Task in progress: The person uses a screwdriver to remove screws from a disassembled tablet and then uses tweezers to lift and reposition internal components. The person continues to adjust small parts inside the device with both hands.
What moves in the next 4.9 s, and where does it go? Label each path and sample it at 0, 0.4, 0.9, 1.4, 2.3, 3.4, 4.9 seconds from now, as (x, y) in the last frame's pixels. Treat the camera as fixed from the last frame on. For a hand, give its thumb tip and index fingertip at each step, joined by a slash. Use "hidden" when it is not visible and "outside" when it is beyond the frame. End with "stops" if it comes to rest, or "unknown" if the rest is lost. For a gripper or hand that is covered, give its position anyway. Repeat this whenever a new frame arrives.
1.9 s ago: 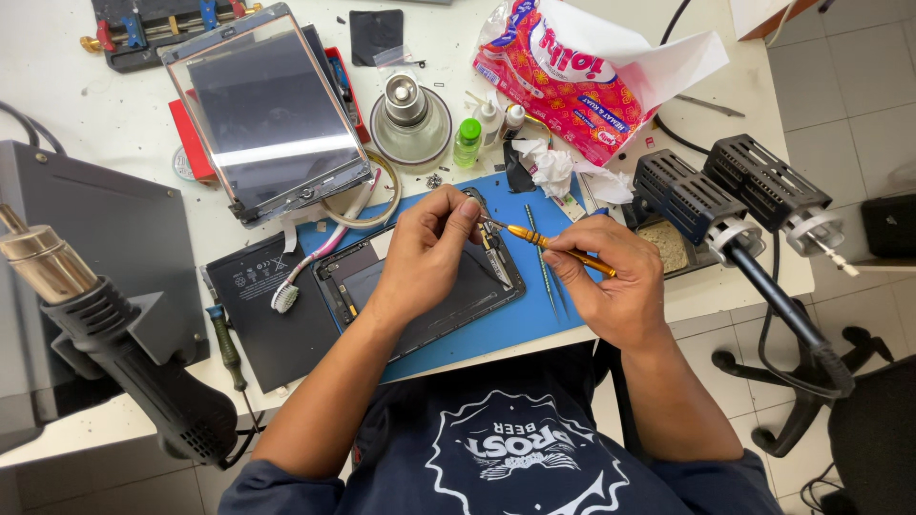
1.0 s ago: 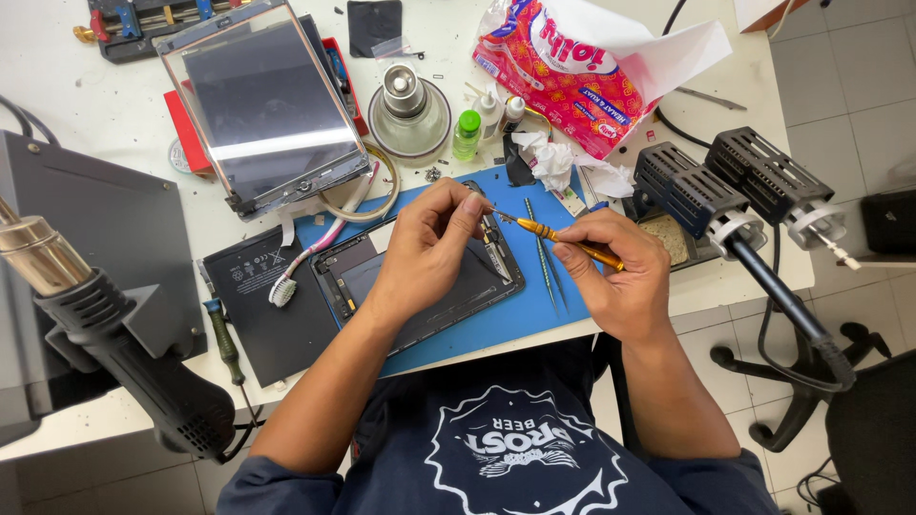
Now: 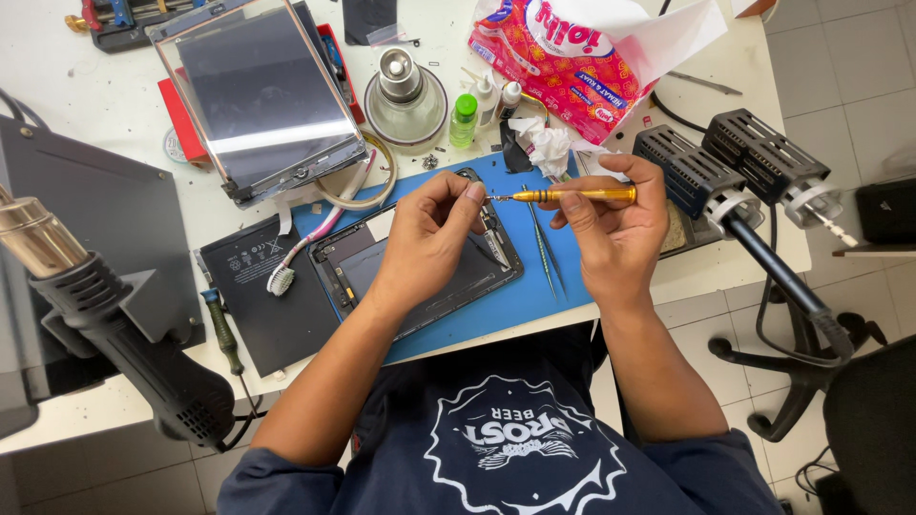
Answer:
gold precision screwdriver: (564, 196) (561, 191) (559, 191) (581, 214) (582, 240) stops
left hand: (477, 187)/(486, 212) (475, 179)/(488, 213) (474, 177)/(488, 211) (477, 228)/(476, 217) (496, 260)/(507, 255) (501, 253)/(511, 251) (508, 251)/(506, 251)
right hand: (569, 195)/(605, 166) (571, 187)/(598, 163) (571, 185)/(594, 161) (580, 217)/(639, 171) (578, 235)/(609, 198) stops

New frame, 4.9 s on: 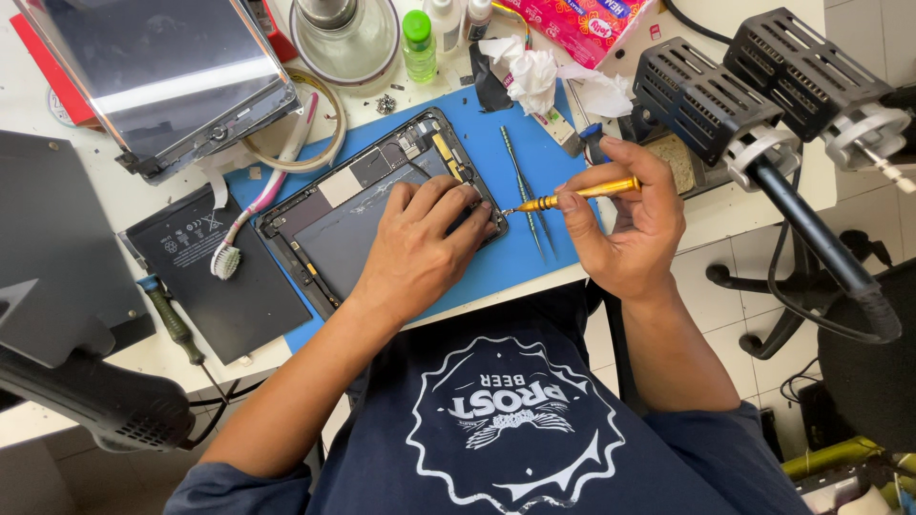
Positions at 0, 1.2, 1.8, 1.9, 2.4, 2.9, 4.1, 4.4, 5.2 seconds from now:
gold precision screwdriver: (572, 197) (564, 180) (566, 182) (565, 183) (568, 186) (575, 203) (555, 224) (529, 226) (514, 224)
right hand: (567, 191)/(605, 143) (577, 173)/(611, 146) (580, 178)/(616, 146) (577, 177)/(614, 145) (580, 179)/(619, 146) (574, 195)/(611, 158) (534, 220)/(545, 203) (518, 219)/(509, 207) (495, 229)/(481, 191)

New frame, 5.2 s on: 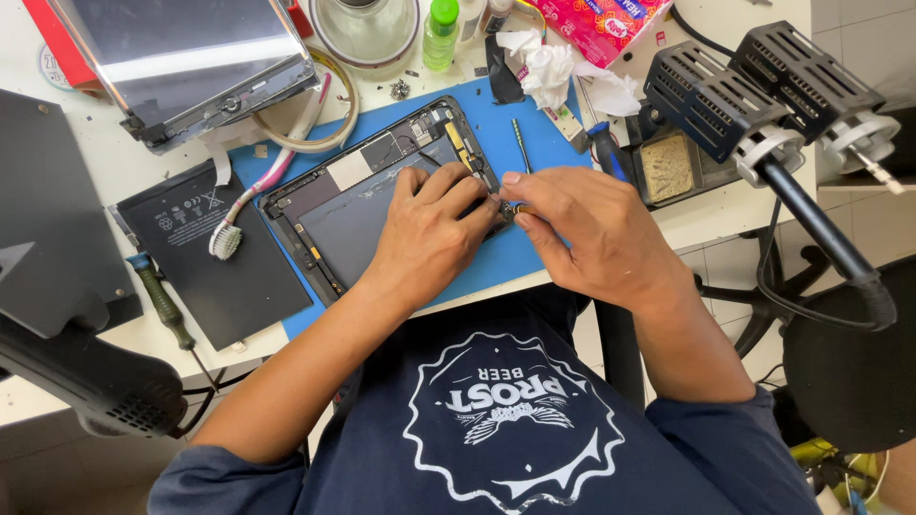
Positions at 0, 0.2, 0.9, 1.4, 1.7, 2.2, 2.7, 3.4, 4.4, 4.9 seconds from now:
gold precision screwdriver: (530, 212) (527, 213) (538, 203) (538, 204) (541, 205) (545, 205) (543, 205) (539, 210) (581, 142) (580, 146)
left hand: (494, 199)/(489, 209) (494, 200)/(488, 210) (496, 201)/(487, 211) (499, 200)/(490, 211) (498, 201)/(489, 212) (497, 203)/(491, 213) (497, 205)/(492, 213) (498, 208)/(493, 212) (500, 182)/(506, 163) (499, 169)/(509, 161)
right hand: (509, 216)/(500, 177) (512, 219)/(504, 180) (510, 212)/(506, 177) (510, 207)/(523, 174) (510, 216)/(517, 187) (515, 211)/(520, 184) (508, 217)/(520, 183) (513, 214)/(519, 181) (549, 155)/(682, 52) (537, 163)/(677, 69)

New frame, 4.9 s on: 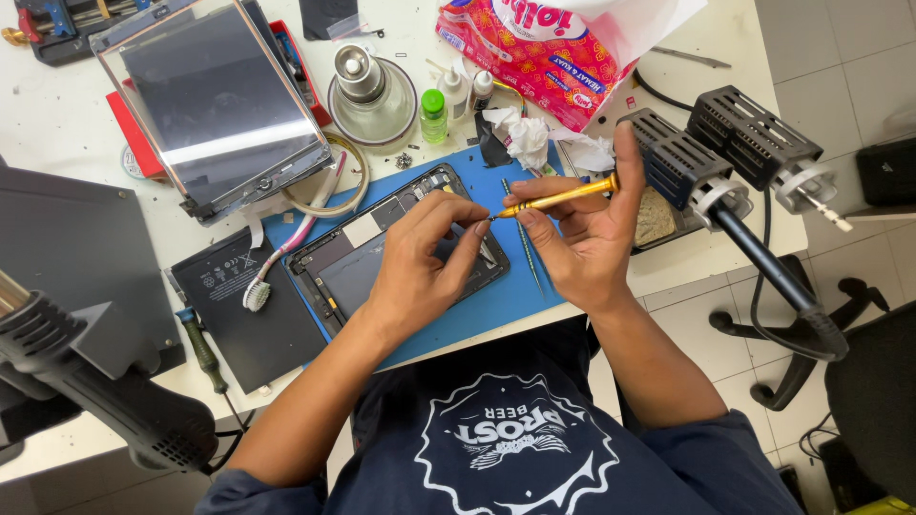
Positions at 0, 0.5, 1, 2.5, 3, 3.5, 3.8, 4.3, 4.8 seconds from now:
gold precision screwdriver: (555, 199) (550, 204) (567, 199) (542, 215) (546, 215) (552, 214) (562, 213) (556, 231) (548, 233)
left hand: (484, 223)/(493, 215) (479, 214)/(483, 222) (448, 205)/(453, 219) (450, 214)/(458, 217) (451, 215)/(457, 215) (446, 211)/(464, 213) (443, 202)/(465, 204) (485, 260)/(490, 257) (484, 262)/(488, 260)
right hand: (521, 215)/(630, 133) (515, 217)/(619, 137) (537, 205)/(654, 140) (514, 220)/(624, 167) (518, 219)/(630, 167) (523, 220)/(639, 168) (532, 218)/(651, 165) (531, 242)/(578, 182) (524, 243)/(563, 187)

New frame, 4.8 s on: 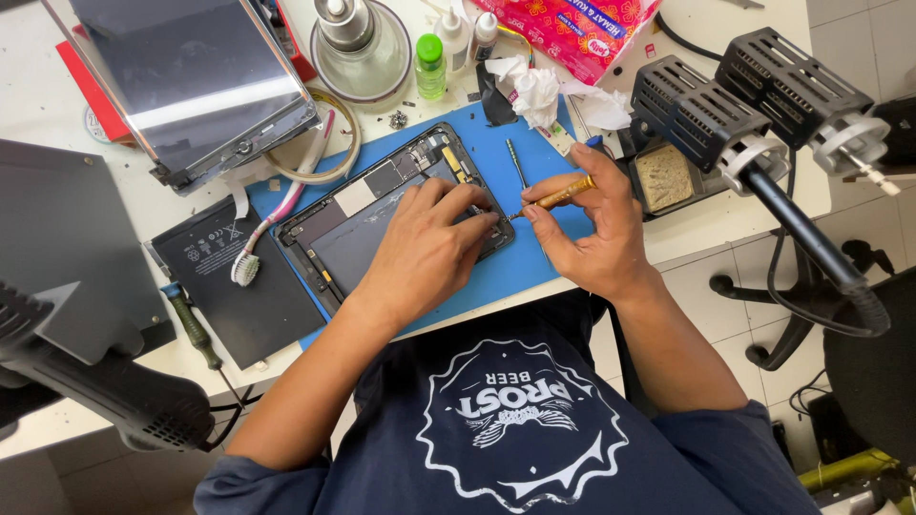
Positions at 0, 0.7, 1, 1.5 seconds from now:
gold precision screwdriver: (555, 197) (527, 218) stops
right hand: (529, 209)/(574, 145) (519, 223)/(504, 197) (511, 223)/(497, 211) (507, 220)/(505, 193)

